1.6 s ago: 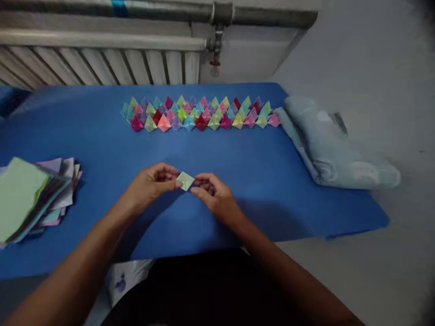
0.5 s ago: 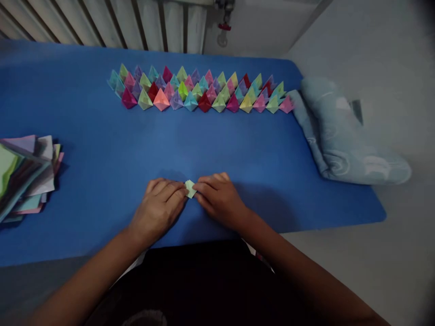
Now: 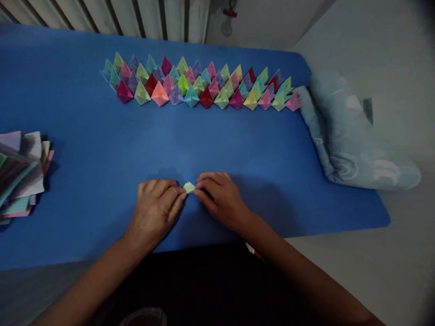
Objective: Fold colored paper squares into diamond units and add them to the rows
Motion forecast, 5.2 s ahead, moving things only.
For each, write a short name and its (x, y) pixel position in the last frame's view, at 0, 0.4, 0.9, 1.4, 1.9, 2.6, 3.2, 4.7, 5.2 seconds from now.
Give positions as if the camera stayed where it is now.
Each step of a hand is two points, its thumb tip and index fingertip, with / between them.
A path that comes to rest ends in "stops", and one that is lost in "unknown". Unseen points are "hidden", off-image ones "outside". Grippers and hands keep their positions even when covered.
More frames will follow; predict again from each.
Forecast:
light green origami diamond: (189, 187) (189, 188) (189, 188) (188, 188) (188, 190) (188, 190) (191, 189) (187, 132) (188, 133)
left hand: (185, 194)/(185, 193) (184, 186)/(182, 192) (185, 188)/(185, 188) (179, 204)/(191, 192) (171, 208)/(185, 194) (171, 211)/(182, 195) (168, 209)/(183, 194) (174, 127)/(180, 124) (183, 132)/(187, 132)
right hand: (195, 189)/(195, 190) (195, 183)/(196, 189) (194, 184)/(197, 188) (196, 187)/(200, 190) (197, 187)/(200, 189) (193, 188)/(199, 187) (199, 190)/(193, 187) (192, 136)/(189, 132) (191, 134)/(188, 132)

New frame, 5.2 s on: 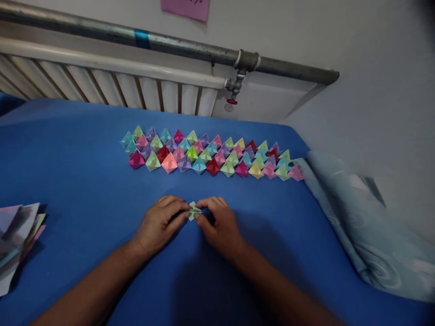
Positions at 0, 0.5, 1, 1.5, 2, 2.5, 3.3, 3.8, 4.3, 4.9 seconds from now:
light green origami diamond: (194, 211) (193, 211) (192, 209) (185, 209) (188, 219) (189, 222) (187, 227) (176, 210) (185, 216) (184, 220)
left hand: (189, 211)/(193, 209) (187, 208)/(190, 210) (186, 207)/(184, 201) (182, 206)/(181, 200) (183, 216)/(188, 207) (182, 219)/(189, 212) (183, 217)/(187, 219) (177, 206)/(175, 202) (182, 210)/(182, 210) (182, 215)/(185, 214)
right hand: (196, 212)/(194, 210) (196, 207)/(194, 212) (205, 207)/(201, 211) (202, 212)/(197, 217) (195, 215)/(192, 214) (194, 214)/(190, 219) (191, 217)/(189, 224) (186, 222)/(187, 211) (196, 211)/(192, 210) (190, 218)/(187, 208)

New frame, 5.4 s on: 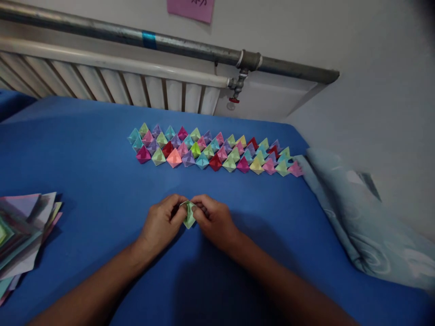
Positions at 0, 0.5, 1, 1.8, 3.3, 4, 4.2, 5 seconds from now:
left hand: (186, 204)/(190, 207) (187, 206)/(190, 208) (188, 204)/(190, 208) (175, 211)/(185, 212) (182, 218)/(190, 217) (177, 213)/(188, 213) (187, 220)/(189, 214) (180, 221)/(186, 223)
right hand: (194, 207)/(188, 206) (196, 205)/(191, 210) (195, 204)/(193, 209) (205, 213)/(195, 213) (201, 216)/(192, 218) (207, 213)/(195, 215) (213, 199)/(206, 199) (211, 199)/(204, 199)

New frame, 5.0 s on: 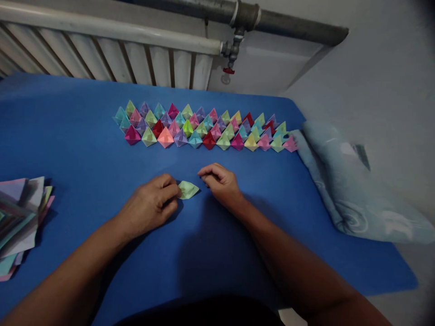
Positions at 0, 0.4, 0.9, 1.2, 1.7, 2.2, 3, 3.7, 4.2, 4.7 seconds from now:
light green origami diamond: (188, 190) (181, 185) (183, 188) (180, 194) (180, 193) (180, 195) (180, 193) (181, 193) (178, 189) (179, 187)
left hand: (174, 197)/(181, 199) (170, 198)/(170, 183) (170, 187)/(167, 182) (164, 186)/(168, 183) (174, 190)/(170, 194) (176, 190)/(173, 193) (177, 191)/(173, 192) (177, 193)/(173, 190) (176, 203)/(176, 201) (178, 198)/(181, 201)
right hand: (205, 176)/(198, 176) (200, 180)/(187, 164) (198, 186)/(181, 169) (196, 182)/(186, 173) (182, 189)/(179, 187) (183, 186)/(184, 191) (185, 190)/(183, 183) (184, 189)/(181, 184) (190, 199)/(184, 196) (189, 191)/(183, 194)

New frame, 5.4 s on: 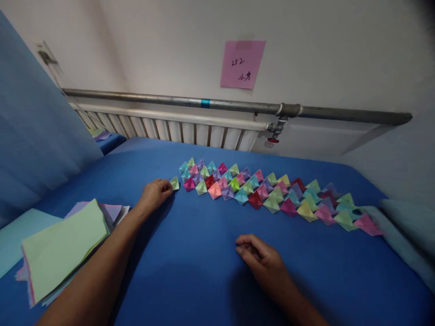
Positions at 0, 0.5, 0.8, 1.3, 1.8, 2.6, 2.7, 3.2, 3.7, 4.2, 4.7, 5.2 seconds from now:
left hand: (170, 190)/(171, 191) (175, 187)/(176, 184) stops

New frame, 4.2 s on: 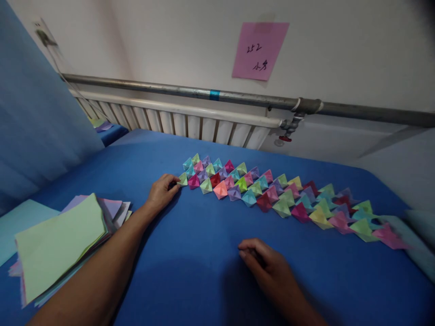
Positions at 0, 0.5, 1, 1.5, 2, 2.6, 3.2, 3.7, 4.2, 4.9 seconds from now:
left hand: (178, 184)/(180, 182) (177, 183)/(179, 182) (176, 182)/(178, 180) (177, 181)/(179, 180) (178, 182)/(179, 180) (173, 183)/(178, 178) (191, 186)/(192, 183) (193, 186)/(194, 186) (192, 187)/(193, 188) (197, 189)/(199, 185)

